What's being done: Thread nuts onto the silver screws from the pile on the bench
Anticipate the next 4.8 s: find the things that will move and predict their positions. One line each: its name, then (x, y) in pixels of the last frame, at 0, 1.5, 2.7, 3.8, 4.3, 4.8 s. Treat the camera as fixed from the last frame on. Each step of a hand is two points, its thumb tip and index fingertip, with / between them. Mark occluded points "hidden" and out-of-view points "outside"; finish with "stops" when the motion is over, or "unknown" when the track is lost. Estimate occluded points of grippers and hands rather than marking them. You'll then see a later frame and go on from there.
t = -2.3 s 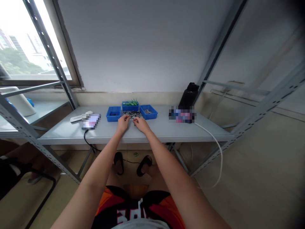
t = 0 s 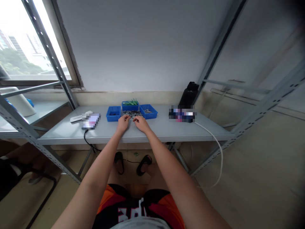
right hand: (136, 122)/(133, 122) (137, 120)/(135, 116) (136, 120)/(133, 120) (134, 119)/(132, 117) (133, 120)/(132, 120) (133, 119)/(131, 117)

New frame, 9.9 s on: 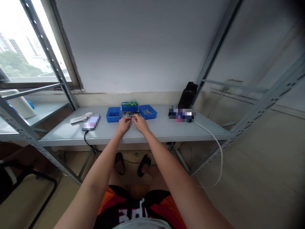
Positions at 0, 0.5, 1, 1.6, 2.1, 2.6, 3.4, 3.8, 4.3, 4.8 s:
left hand: (131, 120)/(132, 119) (130, 118)/(131, 117) (121, 111)/(122, 110) (128, 119)/(130, 119) (131, 120)/(132, 121) (131, 120)/(133, 121) (130, 119)/(132, 120) (131, 123)/(134, 121) (132, 122)/(133, 122) (131, 121)/(133, 122)
right hand: (133, 118)/(132, 117) (132, 120)/(131, 120) (134, 120)/(132, 118) (134, 120)/(132, 118) (135, 120)/(133, 118) (133, 121)/(131, 120) (133, 120)/(132, 120) (132, 121)/(133, 121) stops

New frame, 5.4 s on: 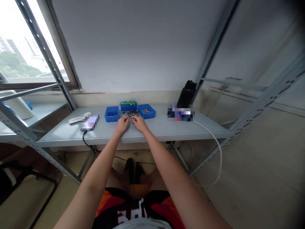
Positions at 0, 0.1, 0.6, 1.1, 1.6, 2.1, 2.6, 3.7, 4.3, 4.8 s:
left hand: (129, 118)/(131, 119) (129, 118)/(131, 119) (129, 118)/(130, 119) (129, 118)/(131, 119) (130, 119)/(132, 118) (129, 121)/(131, 120) (130, 118)/(131, 118) (124, 117)/(125, 113) (129, 123)/(131, 120) (129, 123)/(131, 122)
right hand: (132, 119)/(130, 120) (132, 119)/(130, 120) (132, 119)/(131, 119) (132, 121)/(130, 121) (132, 121)/(130, 121) (133, 118)/(132, 117) (133, 118)/(132, 118) (138, 118)/(137, 115) (134, 120)/(136, 119) (134, 120)/(136, 119)

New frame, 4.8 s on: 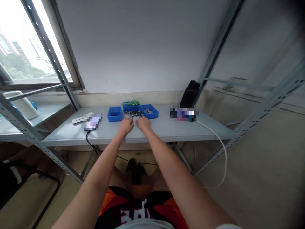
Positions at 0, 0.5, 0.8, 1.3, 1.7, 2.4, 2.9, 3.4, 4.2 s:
small silver screw: hidden hidden hidden hidden hidden (133, 119) (132, 117) (136, 105) (138, 114)
left hand: (131, 123)/(133, 122) (131, 123)/(133, 122) (131, 123)/(133, 122) (132, 123)/(132, 122) (131, 123)/(132, 122) (131, 121)/(133, 121) (131, 117)/(132, 117) (136, 105)/(135, 105) (138, 116)/(136, 118)
right hand: (137, 120)/(138, 119) (138, 120)/(138, 120) (138, 120)/(136, 121) (139, 120)/(138, 120) (141, 119)/(140, 119) (134, 120)/(133, 120) (132, 121)/(131, 122) (136, 106)/(137, 109) (138, 115)/(140, 117)

